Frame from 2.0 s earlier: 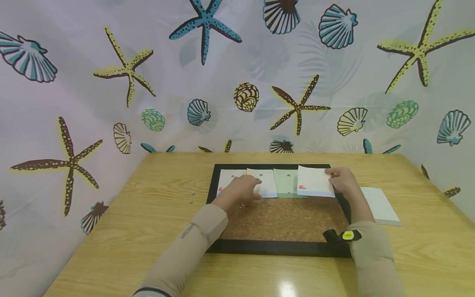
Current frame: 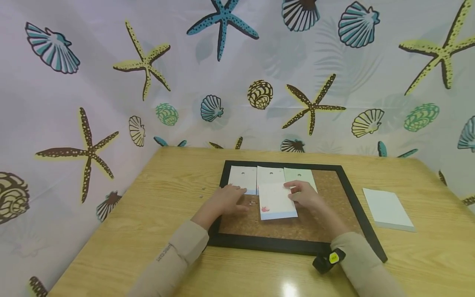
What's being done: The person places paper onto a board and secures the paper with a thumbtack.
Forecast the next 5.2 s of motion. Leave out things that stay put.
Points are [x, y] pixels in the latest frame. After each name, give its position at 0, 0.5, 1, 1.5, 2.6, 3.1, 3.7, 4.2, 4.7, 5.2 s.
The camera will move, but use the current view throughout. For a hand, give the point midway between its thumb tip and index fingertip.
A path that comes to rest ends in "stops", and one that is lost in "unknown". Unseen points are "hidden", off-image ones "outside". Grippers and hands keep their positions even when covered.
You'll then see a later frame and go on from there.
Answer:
white note paper with red picture and blue border: [277, 201] [264, 207] [254, 209] [247, 210] [239, 213] stops
left hand: [249, 197] [242, 199] [238, 204] [235, 207] [229, 212] stops
right hand: [285, 189] [274, 193] [265, 195] [258, 196] [250, 200] [250, 200] [249, 202] [249, 207] [247, 213] [247, 215]

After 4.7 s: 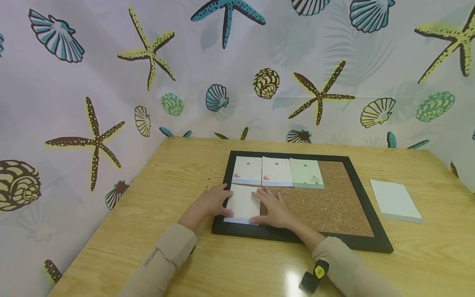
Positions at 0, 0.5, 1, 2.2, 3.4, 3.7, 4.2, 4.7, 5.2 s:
left hand: [235, 202] [238, 203] [237, 205] [219, 183] [207, 185] [206, 185] [205, 186] [217, 187] [234, 186]

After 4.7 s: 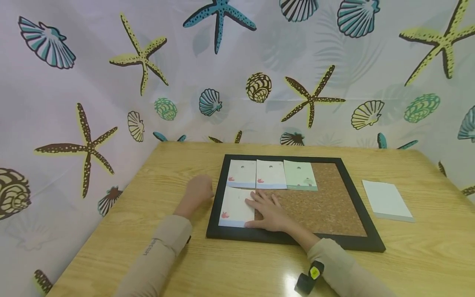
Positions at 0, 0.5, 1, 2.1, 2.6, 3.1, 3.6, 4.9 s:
left hand: [212, 191] [228, 189] [232, 193] [239, 195] stops

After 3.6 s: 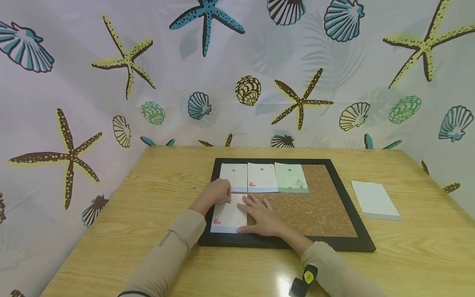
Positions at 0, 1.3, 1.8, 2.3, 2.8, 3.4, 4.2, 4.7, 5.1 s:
left hand: [231, 198] [229, 197] [230, 201] [229, 204] [227, 207] [227, 208] stops

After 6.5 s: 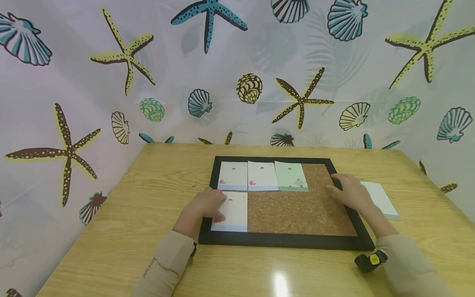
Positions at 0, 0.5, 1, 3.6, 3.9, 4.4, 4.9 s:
right hand: [326, 179] [348, 185] [360, 190] unknown

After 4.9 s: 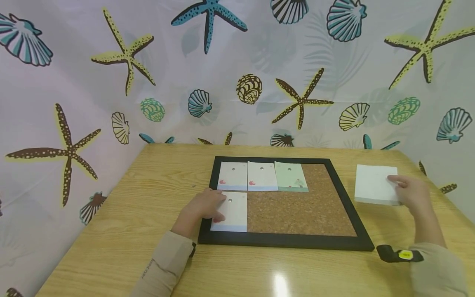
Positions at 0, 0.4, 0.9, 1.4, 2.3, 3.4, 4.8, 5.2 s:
pale note paper with gray border: hidden [363, 182] [344, 177] [320, 182] [293, 191] [275, 202] [265, 201] [264, 199]

